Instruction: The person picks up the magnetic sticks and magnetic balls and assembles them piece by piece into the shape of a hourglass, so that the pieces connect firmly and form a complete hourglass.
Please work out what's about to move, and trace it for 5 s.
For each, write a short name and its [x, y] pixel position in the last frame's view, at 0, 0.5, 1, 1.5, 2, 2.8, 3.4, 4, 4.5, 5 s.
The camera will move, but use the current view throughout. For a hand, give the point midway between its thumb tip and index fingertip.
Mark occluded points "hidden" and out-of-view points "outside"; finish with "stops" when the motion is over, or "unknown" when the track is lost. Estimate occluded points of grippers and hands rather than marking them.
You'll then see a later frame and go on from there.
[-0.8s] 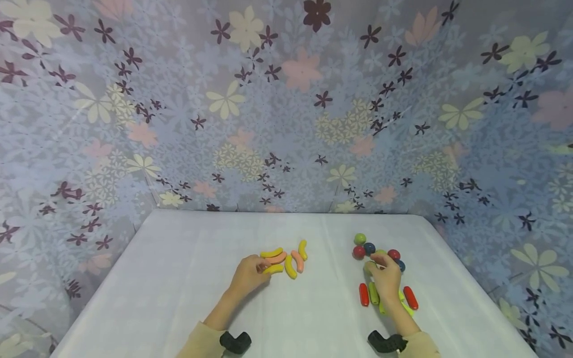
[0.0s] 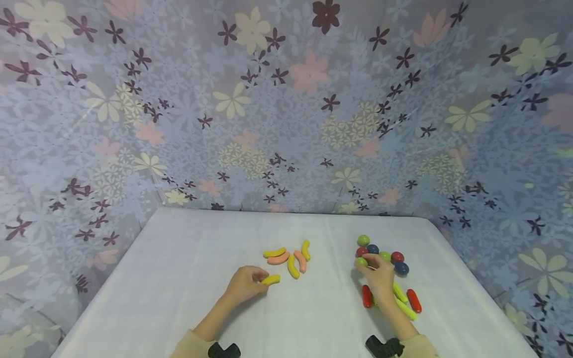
yellow curved magnetic stick: [270, 280] [271, 285] [273, 286] [274, 290] [264, 310] stops
green magnetic ball: [362, 264] [322, 268] [299, 279] [290, 285] [279, 288] [271, 285] stops
pink curved magnetic stick: [302, 261] [302, 261] [302, 261] [302, 261] [302, 261] [301, 260] [302, 260] [311, 260] [298, 265] [287, 276]
right hand: [365, 258] [326, 264] [303, 275] [294, 281] [285, 283] [312, 259] [311, 260] [321, 259] [309, 267] [298, 277]

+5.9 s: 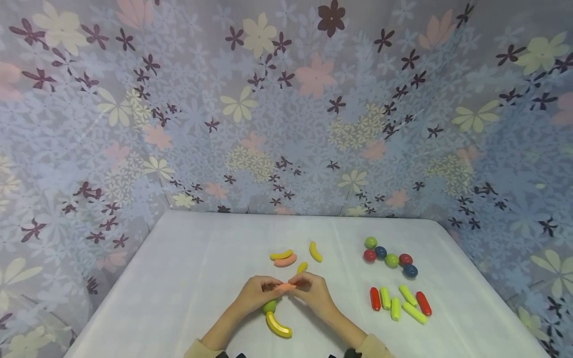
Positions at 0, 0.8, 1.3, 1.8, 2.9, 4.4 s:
yellow curved magnetic stick: [278, 327] [285, 320] [284, 322] [282, 324] [282, 324] [291, 332]
green magnetic ball: [269, 306] [269, 305] [269, 305] [267, 307] [267, 307] [269, 324]
pink curved magnetic stick: [285, 288] [278, 283] [278, 283] [278, 284] [278, 284] [267, 304]
red magnetic ball: [370, 256] [370, 254] [370, 253] [368, 256] [324, 263] [283, 284]
right hand: [297, 284] [359, 248] [374, 245] [371, 251] [329, 260] [291, 282]

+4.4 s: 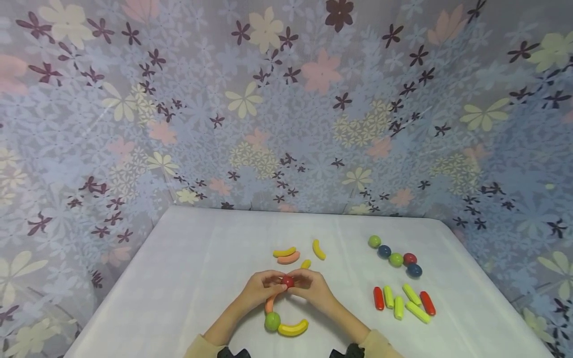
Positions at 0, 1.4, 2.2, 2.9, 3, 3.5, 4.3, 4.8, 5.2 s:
yellow curved magnetic stick: [294, 329] [293, 318] [293, 319] [288, 325] [286, 326] [286, 326] [292, 307] [304, 317] [305, 318]
green magnetic ball: [272, 321] [271, 316] [272, 316] [267, 321] [265, 323] [265, 323] [273, 316] [289, 333] [289, 334]
pink curved magnetic stick: [270, 301] [266, 300] [267, 300] [262, 307] [260, 310] [261, 311] [261, 308] [268, 323] [268, 324]
red magnetic ball: [286, 281] [278, 276] [279, 277] [274, 281] [272, 283] [272, 283] [260, 277] [265, 302] [268, 303]
yellow curved magnetic stick: [305, 266] [307, 265] [299, 275] [291, 280] [290, 282] [292, 288] [277, 274] [281, 286] [282, 288]
green magnetic ball: [396, 260] [396, 260] [396, 260] [396, 260] [396, 260] [396, 260] [394, 258] [391, 261] [383, 259]
left hand: [294, 280] [288, 274] [289, 275] [291, 278] [292, 280] [292, 282] [276, 276] [280, 290] [285, 288]
right hand: [294, 280] [322, 263] [314, 270] [305, 276] [304, 277] [330, 271] [401, 251] [397, 255] [387, 254]

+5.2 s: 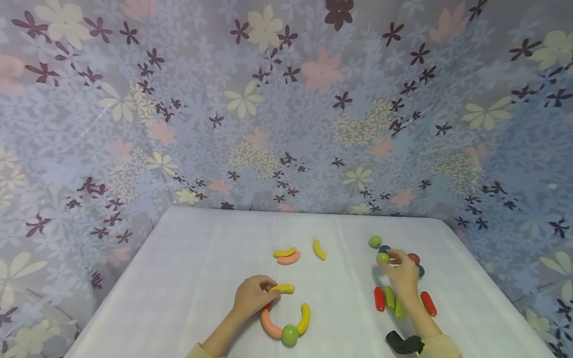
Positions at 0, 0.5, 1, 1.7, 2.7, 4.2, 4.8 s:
yellow curved magnetic stick: [304, 319] [304, 319] [304, 319] [304, 319] [306, 315] [318, 312] [318, 312]
green magnetic ball: [289, 335] [289, 335] [289, 335] [289, 335] [293, 329] [301, 320] [301, 320]
pink curved magnetic stick: [269, 325] [269, 325] [269, 325] [269, 325] [271, 323] [284, 307] [284, 307]
red magnetic ball: [268, 304] [268, 304] [268, 304] [268, 304] [269, 301] [284, 285] [284, 285]
yellow curved magnetic stick: [282, 288] [282, 287] [281, 285] [282, 285] [282, 285] [302, 279] [302, 279]
green magnetic ball: [383, 260] [335, 274] [308, 282] [299, 290] [300, 291] [319, 290] [319, 290]
right hand: [388, 254] [341, 269] [315, 279] [311, 289] [313, 295] [360, 274] [384, 286]

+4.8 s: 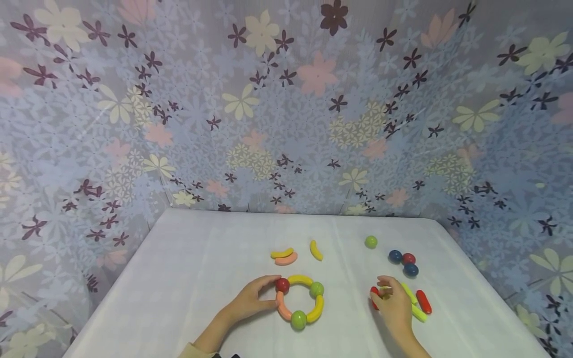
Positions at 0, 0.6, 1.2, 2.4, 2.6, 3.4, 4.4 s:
red straight magnetic stick: [375, 296] [370, 292] [368, 283] [290, 266] [283, 269] [280, 270] [279, 271]
right hand: [380, 285] [373, 286] [372, 278] [297, 259] [288, 263] [286, 265] [291, 261]

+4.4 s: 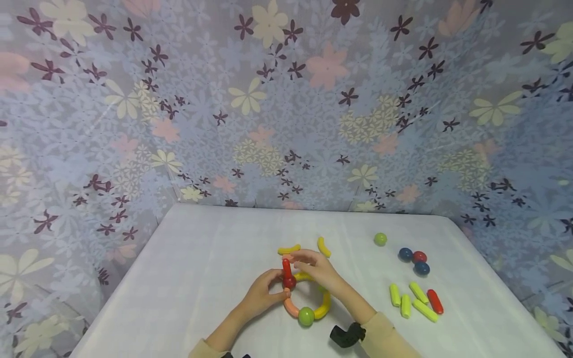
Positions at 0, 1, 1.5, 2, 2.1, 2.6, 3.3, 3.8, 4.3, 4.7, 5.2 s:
lime straight magnetic stick: [419, 292] [416, 290] [415, 289] [411, 279] [410, 277] [373, 271] [330, 270] [326, 273] stops
left hand: [297, 281] [298, 281] [298, 281] [298, 282] [298, 281] [298, 281] [300, 289] [301, 293] stops
right hand: [298, 259] [406, 266] [419, 278] [414, 273] [413, 272] [375, 256] [339, 259] [331, 268] [329, 275] [353, 272] [398, 277]

